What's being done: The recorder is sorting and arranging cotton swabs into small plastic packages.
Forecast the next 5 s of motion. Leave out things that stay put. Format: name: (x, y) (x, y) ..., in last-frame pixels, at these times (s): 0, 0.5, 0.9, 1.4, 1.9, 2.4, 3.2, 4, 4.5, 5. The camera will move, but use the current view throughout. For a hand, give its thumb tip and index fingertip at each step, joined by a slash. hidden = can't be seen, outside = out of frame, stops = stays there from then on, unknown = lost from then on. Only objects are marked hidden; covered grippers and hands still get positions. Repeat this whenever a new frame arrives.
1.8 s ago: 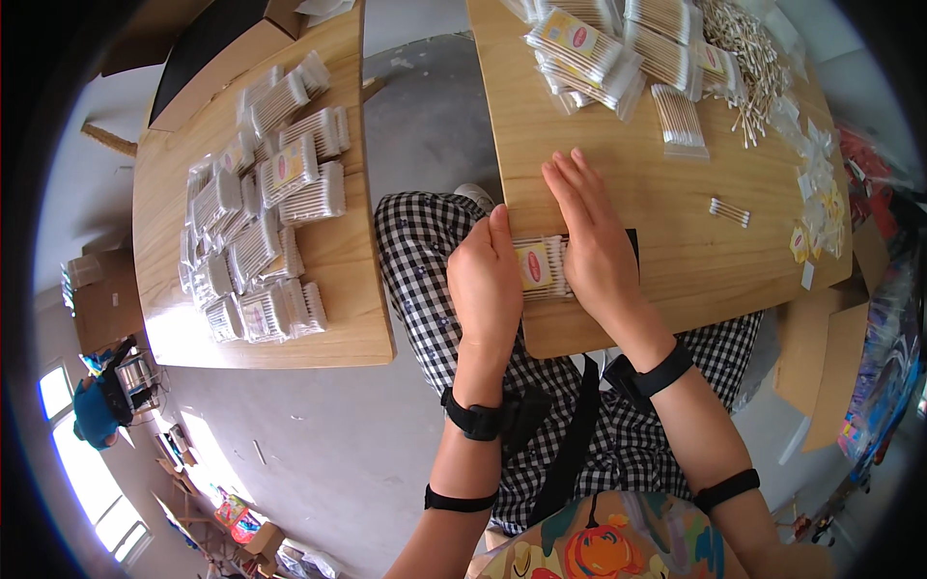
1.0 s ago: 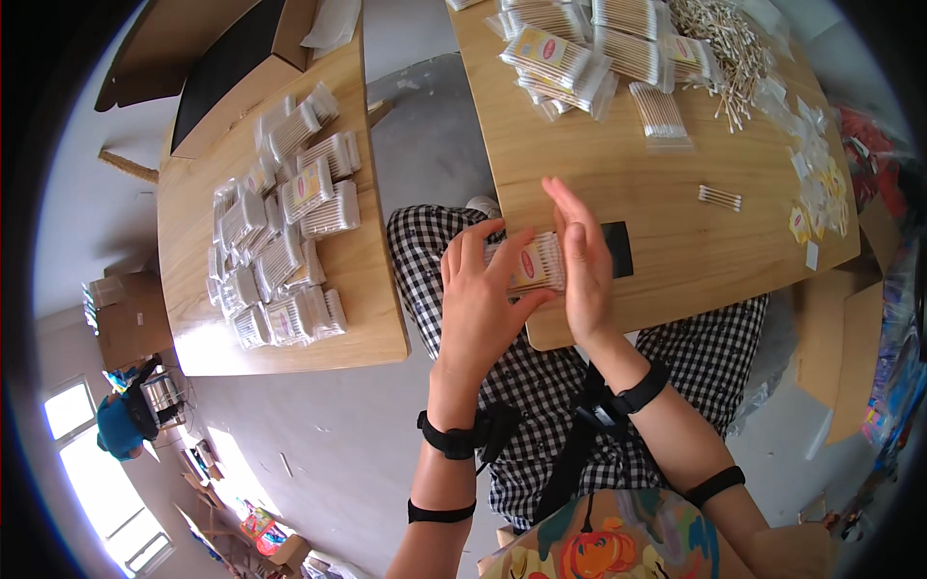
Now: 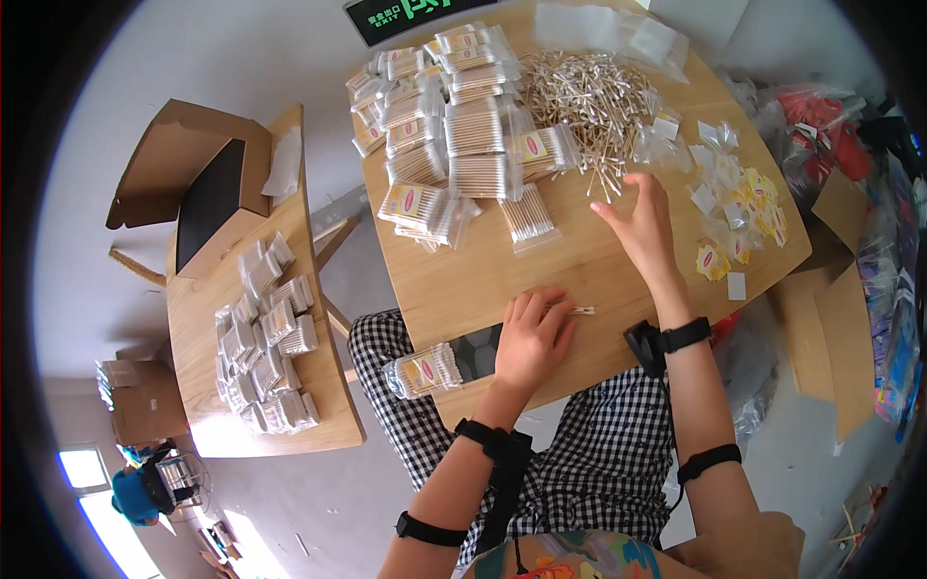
handful of cotton swabs: (607, 177) (628, 198) (636, 220) (651, 227) (573, 309) (569, 315) (550, 318) (569, 311) (572, 345) (573, 326)
left hand: (569, 322)/(567, 303) (569, 327)/(572, 311) (571, 333)/(575, 318) (565, 335)/(573, 323) (566, 327)/(562, 289) (551, 338)/(542, 309) (504, 343)/(504, 330) (578, 331)/(544, 281) (606, 381)/(553, 321) (604, 355)/(555, 302)
right hand: (596, 208)/(618, 187) (640, 217)/(650, 209) (642, 244)/(653, 236) (655, 244)/(663, 240) (588, 310)/(586, 295) (593, 309)/(594, 298) (576, 317)/(578, 306) (606, 267)/(615, 249) (625, 263)/(629, 261) (601, 271)/(608, 249)

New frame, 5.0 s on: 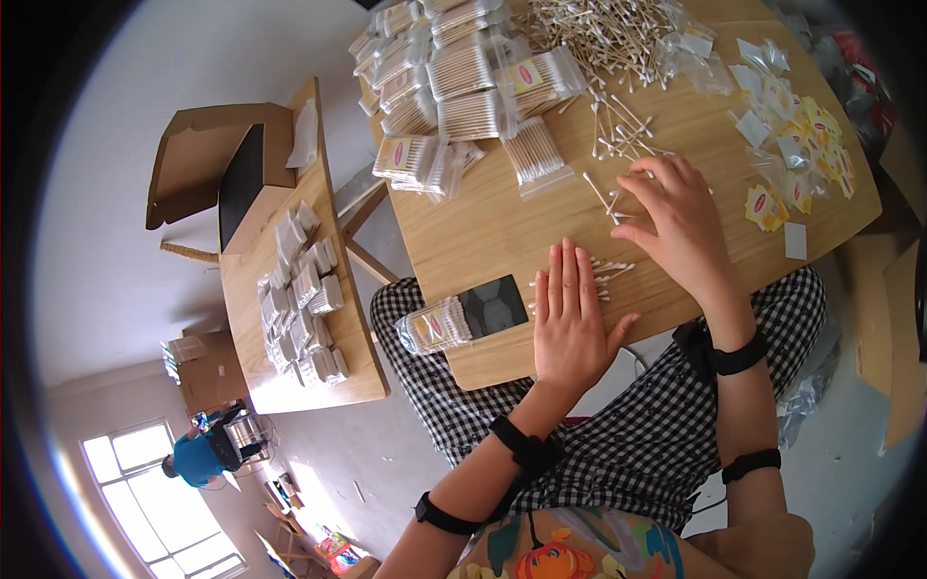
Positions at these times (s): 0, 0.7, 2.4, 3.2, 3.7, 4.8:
left hand: (636, 314)/(577, 250) (632, 310)/(571, 250) (633, 310)/(579, 252) (580, 333)/(520, 272) unknown
right hand: (629, 215)/(634, 188) (607, 250)/(599, 226) (698, 213)/(700, 213) (604, 251)/(599, 245) (646, 233)/(640, 227) (645, 279)/(648, 272)

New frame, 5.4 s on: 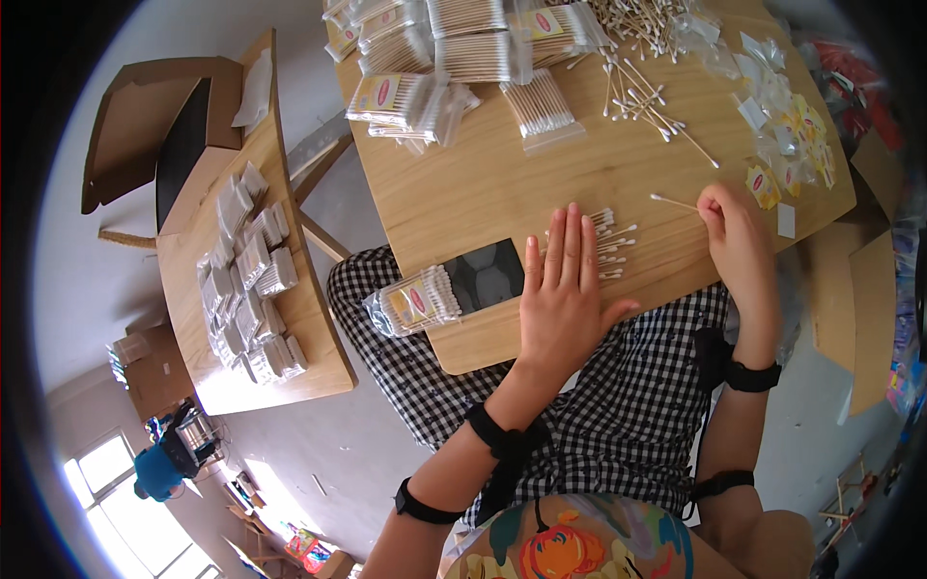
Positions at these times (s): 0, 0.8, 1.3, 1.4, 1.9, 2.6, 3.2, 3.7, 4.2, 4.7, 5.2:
handful of cotton swabs: (597, 243) (579, 235) (579, 235) (579, 235) (581, 232) (581, 238) (584, 241) (583, 247) (582, 235) (593, 230) hidden
left hand: (639, 304)/(580, 220) (514, 266)/(464, 213) (511, 262)/(484, 203) unknown
right hand: (703, 210)/(707, 210) (602, 276)/(611, 200) (650, 216)/(646, 176) (667, 216)/(650, 178) (677, 218)/(652, 178) (669, 219)/(635, 174) unknown

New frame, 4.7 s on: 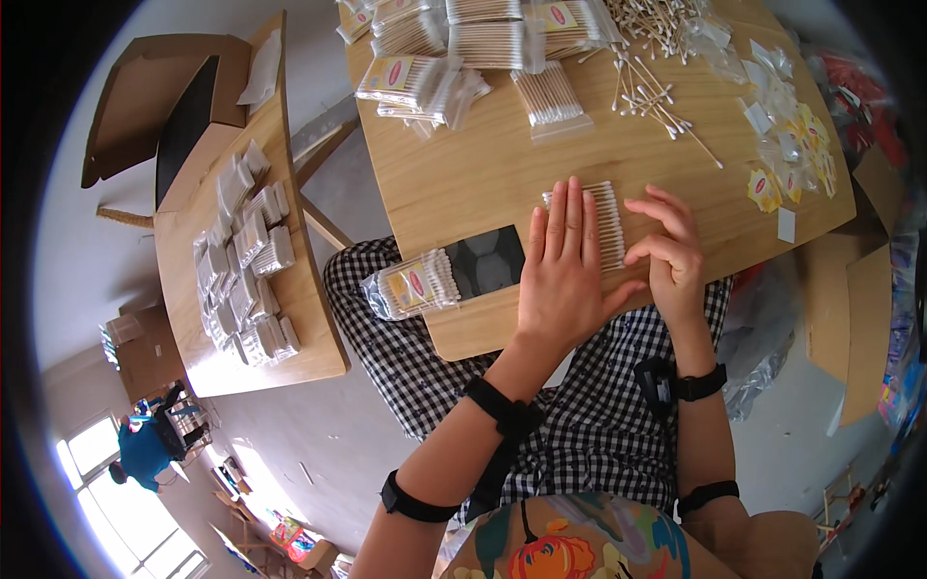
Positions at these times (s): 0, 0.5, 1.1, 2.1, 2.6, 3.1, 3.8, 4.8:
handful of cotton swabs: (591, 227) hidden hidden hidden (599, 228) (602, 234) (606, 242) (607, 254)
short row of cotton swabs: hidden hidden hidden hidden (599, 197) (599, 197) (587, 197) (635, 170)
right hand: (647, 242)/(639, 258) (654, 238)/(637, 249) (655, 232)/(637, 242) (659, 234)/(633, 224) (654, 233)/(633, 232) (646, 224)/(628, 218) (618, 191)/(618, 188) (634, 213)/(636, 210)

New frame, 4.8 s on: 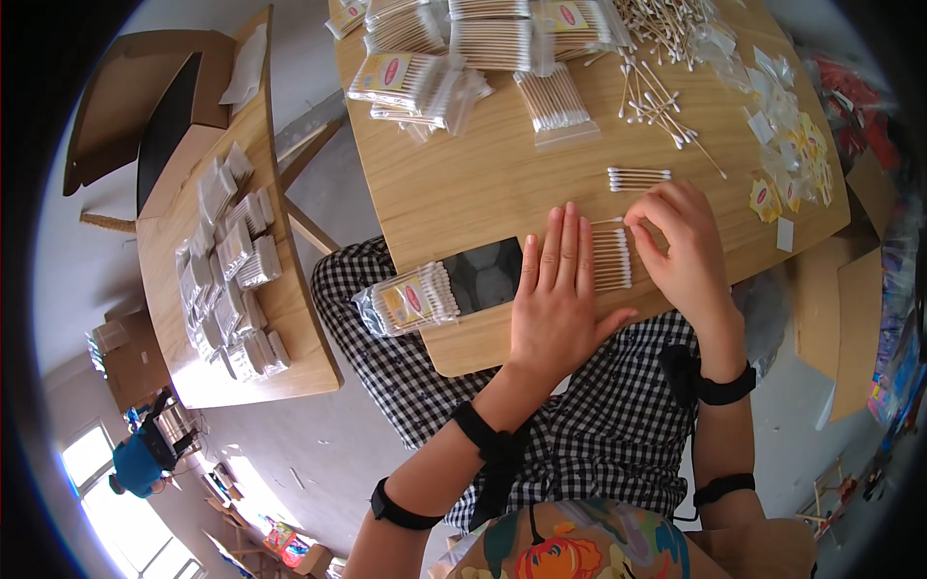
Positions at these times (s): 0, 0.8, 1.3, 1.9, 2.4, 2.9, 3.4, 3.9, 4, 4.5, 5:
handful of cotton swabs: (598, 256) (602, 257) (604, 264) (601, 265) hidden hidden hidden (601, 265) (601, 265) (602, 266) (590, 278)
single cotton swab: (607, 221) (610, 220) (789, 281) hidden hidden hidden hidden hidden hidden hidden hidden
left hand: (636, 315)/(577, 222) (634, 309)/(580, 219) (631, 328)/(593, 234) (637, 332)/(589, 232) unknown
right hand: (638, 224)/(642, 222) (641, 232)/(651, 232) (792, 299)/(794, 288) (651, 291)/(640, 288) (652, 285)/(641, 279) (653, 283)/(639, 271) (653, 281)/(637, 260) (650, 276)/(635, 251) (650, 276)/(635, 253) (651, 276)/(638, 253) (675, 244)/(673, 216)

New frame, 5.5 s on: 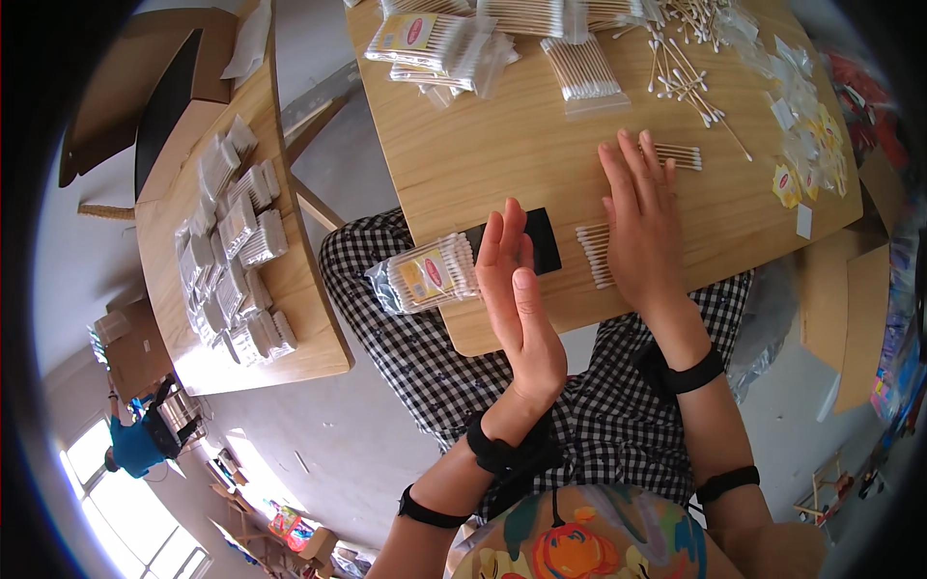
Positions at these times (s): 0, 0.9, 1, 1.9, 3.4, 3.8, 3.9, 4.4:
clear cotton swab packet with yellow label: (426, 275) (426, 275) (426, 275) (426, 275) (457, 268) (444, 268) (451, 266) (435, 282)
handful of cotton swabs: (605, 255) (554, 244) (552, 244) (535, 244) (448, 267) (458, 265) (463, 262) hidden
left hand: (516, 268)/(491, 214) (488, 241)/(481, 182) (482, 239)/(478, 180) (389, 227)/(371, 205) (412, 218)/(432, 256) (455, 262)/(419, 231) (466, 292)/(429, 231) (450, 290)/(436, 250)
right hand: (607, 197)/(604, 147) (558, 193)/(542, 146) (558, 192)/(542, 145) (554, 192)/(524, 142) (454, 210)/(444, 164) (492, 194)/(472, 147) (499, 206)/(477, 155) (424, 237)/(416, 182)

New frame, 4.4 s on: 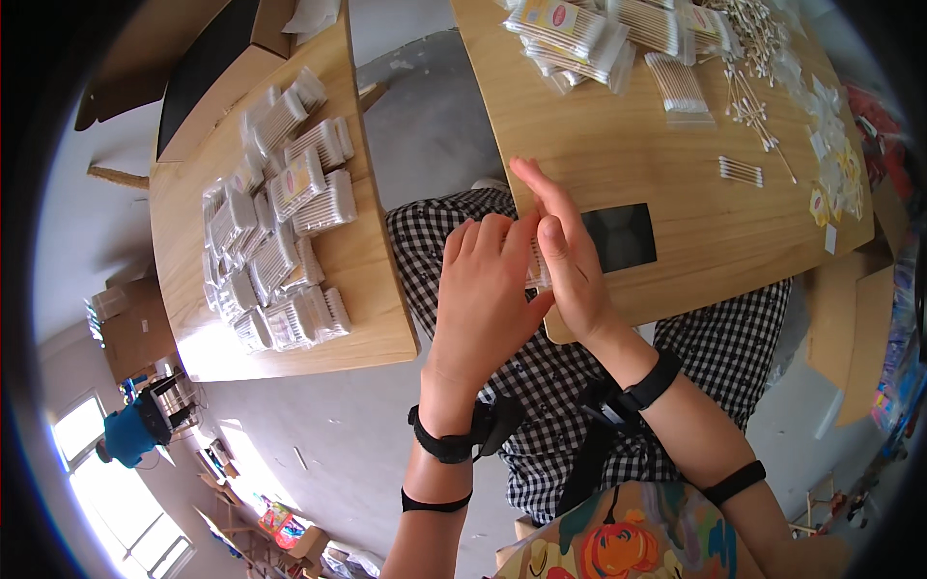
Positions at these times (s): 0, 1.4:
clear cotton swab packet with yellow label: (533, 265) (696, 282)
left hand: (540, 276)/(534, 232) (680, 273)/(679, 259)
right hand: (553, 212)/(525, 160) (707, 265)/(671, 243)

